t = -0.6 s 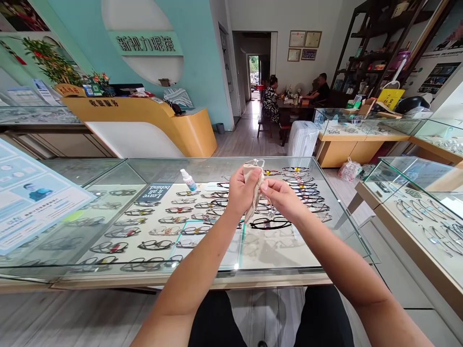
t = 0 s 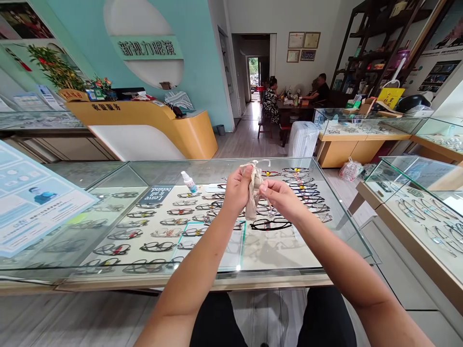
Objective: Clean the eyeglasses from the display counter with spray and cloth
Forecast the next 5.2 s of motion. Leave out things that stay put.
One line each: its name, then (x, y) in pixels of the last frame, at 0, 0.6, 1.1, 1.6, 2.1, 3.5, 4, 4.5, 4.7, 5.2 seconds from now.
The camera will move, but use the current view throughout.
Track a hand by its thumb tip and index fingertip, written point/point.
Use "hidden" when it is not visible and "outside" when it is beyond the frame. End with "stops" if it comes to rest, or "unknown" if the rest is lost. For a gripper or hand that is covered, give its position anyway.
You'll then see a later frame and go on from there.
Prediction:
clear-framed eyeglasses: (259, 174) (262, 167) (259, 166) (251, 167) (263, 137) (274, 102) stops
beige cleaning cloth: (251, 189) (254, 184) (251, 179) (240, 179) (205, 139) (221, 132) stops
left hand: (253, 166)/(255, 178) (241, 158)/(251, 167) (235, 158)/(249, 150) (222, 156)/(235, 156) (280, 163)/(260, 117) (258, 126)/(228, 97) (256, 122)/(231, 101) (258, 123)/(230, 101) (258, 124)/(229, 98) (256, 121)/(232, 103)
right hand: (261, 185)/(263, 195) (273, 177)/(272, 185) (261, 183)/(265, 188) (261, 185)/(263, 190) (290, 145)/(291, 160) (293, 123)/(319, 88) (293, 122)/(313, 95) (290, 124)/(303, 105) (289, 124)/(300, 106) (292, 121)/(310, 95)

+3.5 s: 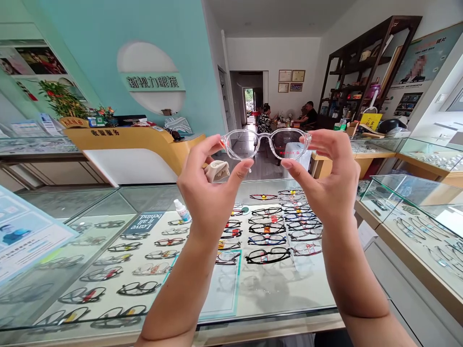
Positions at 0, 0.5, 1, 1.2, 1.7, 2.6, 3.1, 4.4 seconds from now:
clear-framed eyeglasses: (265, 144) (264, 144) (261, 145) (260, 145) (263, 144) (261, 143) (258, 146) (254, 147)
left hand: (252, 163)/(224, 140) (250, 160)/(226, 143) (251, 161)/(226, 144) (252, 162)/(224, 142) (249, 158)/(228, 142) (250, 160)/(222, 139) (250, 165)/(216, 138) (253, 163)/(213, 141)
right hand: (284, 161)/(304, 132) (283, 160)/(300, 137) (282, 161)/(292, 143) (281, 161)/(290, 143) (283, 159)/(298, 136) (283, 159)/(295, 137) (280, 162)/(287, 139) (280, 162)/(281, 141)

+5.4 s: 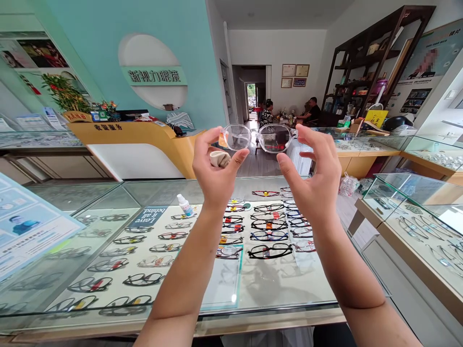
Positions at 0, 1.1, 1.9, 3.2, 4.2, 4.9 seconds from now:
clear-framed eyeglasses: (256, 137) (264, 146) (266, 148) (261, 158) hidden hidden
beige cleaning cloth: hidden (225, 171) (219, 173) (240, 207) (228, 193) (229, 193)
right hand: (284, 157)/(292, 124) (310, 137)/(302, 136) (311, 139)/(298, 138) (266, 176)/(266, 175) (263, 199)/(269, 203) (259, 206)/(268, 207)

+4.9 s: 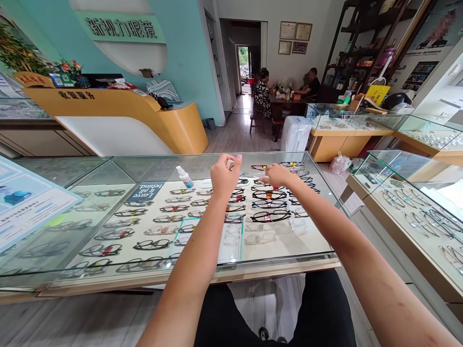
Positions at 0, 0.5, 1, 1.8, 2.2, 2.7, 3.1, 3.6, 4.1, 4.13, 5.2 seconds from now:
beige cleaning cloth: (231, 164) (231, 164) (234, 165) (246, 185) (248, 186) (248, 185) (238, 190) (248, 172) (258, 181) (260, 180) (190, 166)
red-framed eyeglasses with yellow tag: (263, 168) (262, 168) (261, 167) (258, 163) (266, 164) (271, 167) (274, 177) (282, 165) (281, 165) (284, 162) (302, 153)
left hand: (240, 156)/(235, 165) (240, 156)/(236, 165) (243, 158)/(238, 165) (260, 167)/(259, 170) (267, 168)/(261, 173) (268, 172)/(261, 175) (241, 160)/(235, 171) (262, 173)/(262, 166) (270, 178)/(269, 176) (271, 178)/(269, 176) (195, 154)/(174, 160)
right hand: (258, 179)/(267, 180) (257, 163)/(265, 170) (255, 164)/(265, 170) (266, 173)/(256, 164) (270, 169)/(265, 171) (273, 168)/(272, 171) (276, 178)/(278, 180) (283, 163)/(285, 168) (282, 163)/(282, 166) (284, 162)/(282, 164) (304, 151)/(303, 153)

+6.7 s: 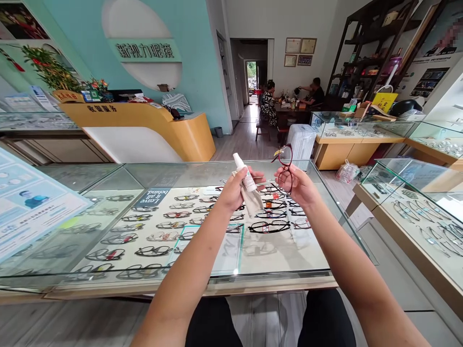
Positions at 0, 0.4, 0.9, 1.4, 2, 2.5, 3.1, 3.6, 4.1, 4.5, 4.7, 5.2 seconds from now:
beige cleaning cloth: (251, 200) (246, 207) (239, 181) (250, 189) (210, 189) hidden hidden (208, 177) (257, 194) (255, 192) (259, 190) (263, 193)
red-framed eyeglasses with yellow tag: (286, 169) (277, 174) (262, 184) (271, 175) (278, 171) stops
small white spray bottle: (245, 173) (237, 178) (244, 178) (256, 186) (206, 161) (197, 176) (203, 180) stops
left hand: (251, 167)/(250, 173) (226, 158)/(241, 185) (253, 171)/(247, 186) (267, 186)/(254, 195) (217, 162)/(212, 162) (205, 176)/(201, 178) (210, 181)/(204, 183) (205, 168)/(197, 161) (262, 185)/(253, 173) (262, 175)/(259, 174) (263, 176)/(261, 175) (266, 178)/(263, 174)
right hand: (288, 166)/(285, 169) (280, 171)/(279, 177) (264, 183)/(265, 187) (274, 174)/(275, 179) (280, 169)/(280, 174) stops

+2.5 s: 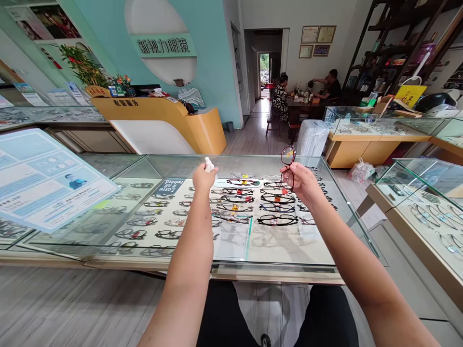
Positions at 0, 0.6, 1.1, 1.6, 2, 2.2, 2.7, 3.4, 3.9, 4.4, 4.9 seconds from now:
beige cleaning cloth: hidden hidden (220, 169) (267, 187) (265, 186) (268, 184) (273, 187) (281, 181) (283, 189) (282, 192) (283, 178)
red-framed eyeglasses with yellow tag: (288, 168) (288, 167) (290, 165) (289, 166) (289, 166) (288, 167) (288, 166) (293, 163) (292, 164) (288, 165) (286, 151)
small white spray bottle: (210, 168) (215, 172) stops
left hand: (217, 168)/(213, 169) (221, 174)/(216, 175) (218, 160)/(211, 153) (272, 179)/(263, 166) (272, 169)/(269, 168) (273, 170)/(271, 169) (276, 173)/(273, 169) (275, 168)/(272, 176) (278, 171)/(280, 178) (292, 182)/(290, 186) (295, 168)/(290, 159)
right hand: (289, 165)/(289, 170) (289, 165)/(290, 171) (292, 163)/(291, 169) (292, 164)/(292, 171) (293, 165)/(292, 171) (291, 165)/(290, 171) (289, 164)/(289, 170) (293, 163)/(294, 167) (292, 164)/(292, 168) (291, 165)/(290, 171) (289, 148)/(287, 156)

